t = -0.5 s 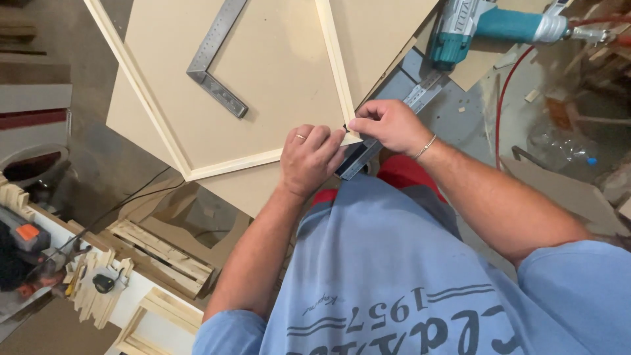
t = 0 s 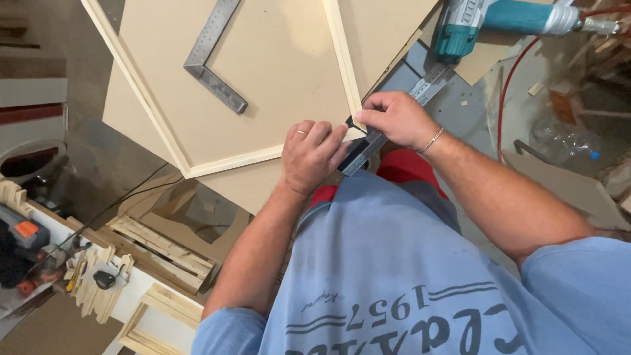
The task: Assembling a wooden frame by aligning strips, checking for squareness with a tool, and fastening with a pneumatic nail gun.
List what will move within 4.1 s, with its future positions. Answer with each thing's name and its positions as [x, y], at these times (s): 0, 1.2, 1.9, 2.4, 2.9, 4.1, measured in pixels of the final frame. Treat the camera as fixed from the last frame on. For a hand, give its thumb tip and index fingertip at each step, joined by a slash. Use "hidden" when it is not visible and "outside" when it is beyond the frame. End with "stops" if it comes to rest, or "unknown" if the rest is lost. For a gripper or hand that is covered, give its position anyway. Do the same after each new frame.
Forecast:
light wooden frame strip: [268, 154] [259, 155] [252, 154] stops
left hand: [348, 139]/[343, 129] [341, 140]/[336, 132] [352, 144]/[361, 99] stops
right hand: [355, 117]/[364, 121] [349, 122]/[355, 126] [348, 121]/[363, 130] [349, 122]/[364, 130] [349, 122]/[365, 130] [378, 127]/[369, 119]

